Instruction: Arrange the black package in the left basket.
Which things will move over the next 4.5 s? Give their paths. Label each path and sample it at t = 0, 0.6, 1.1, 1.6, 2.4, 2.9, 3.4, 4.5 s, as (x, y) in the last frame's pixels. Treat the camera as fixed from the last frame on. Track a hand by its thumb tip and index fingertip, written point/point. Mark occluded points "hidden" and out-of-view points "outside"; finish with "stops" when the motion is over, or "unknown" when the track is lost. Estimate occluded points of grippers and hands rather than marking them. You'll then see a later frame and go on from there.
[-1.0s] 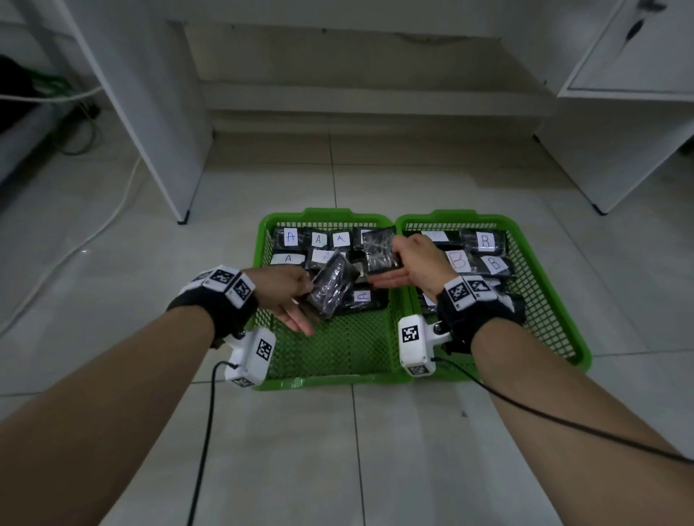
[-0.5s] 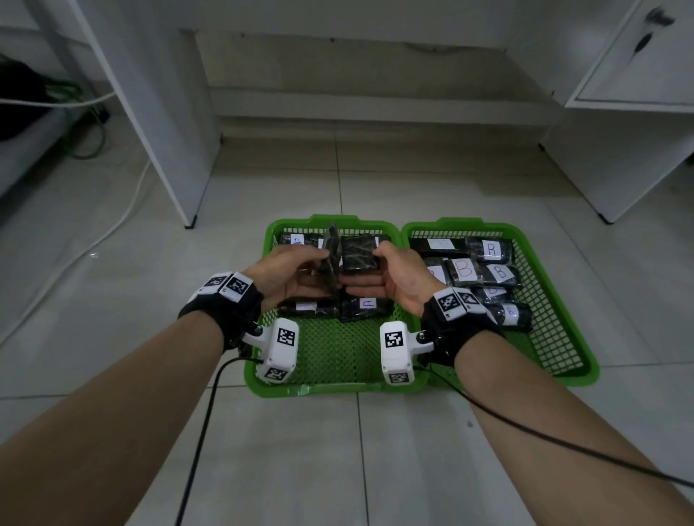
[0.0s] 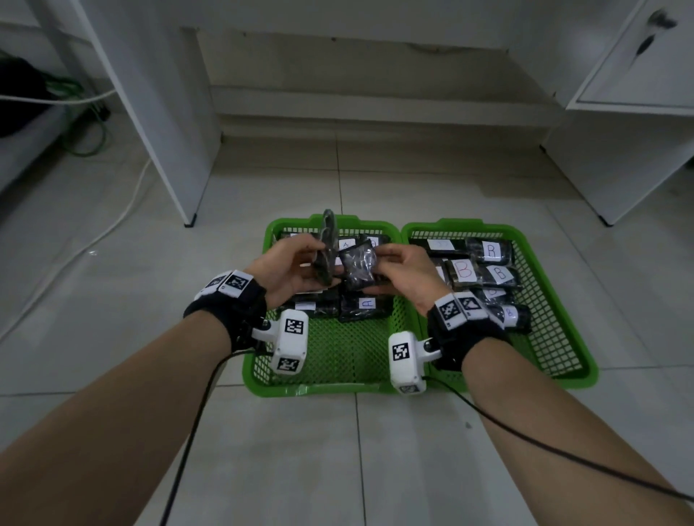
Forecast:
larger black package labeled A: (327, 247) (328, 251) (351, 256) (362, 291) (356, 293) (365, 291) stops
small black package labeled A: (359, 265) (376, 261) (379, 257) (372, 276) (366, 277) (376, 261) (391, 247) (364, 249)
left hand: (327, 251)/(333, 252) (330, 285)/(321, 239) (352, 270)/(346, 250) (325, 280)/(329, 262) (317, 280)/(323, 252) (314, 273)/(319, 253) (327, 265)/(327, 243) (362, 231)/(358, 220)
right hand: (367, 271)/(367, 256) (368, 287)/(379, 240) (364, 285)/(369, 239) (385, 309)/(384, 276) (362, 312)/(371, 267) (372, 280)/(374, 257) (378, 270)/(392, 230) (362, 272)/(365, 238)

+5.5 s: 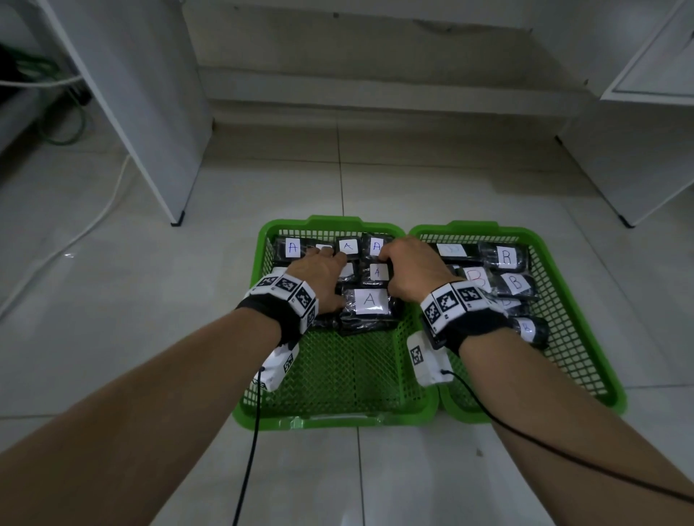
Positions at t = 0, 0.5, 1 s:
left hand: (345, 304)/(341, 266) (335, 285)/(333, 253) (340, 296)/(337, 278)

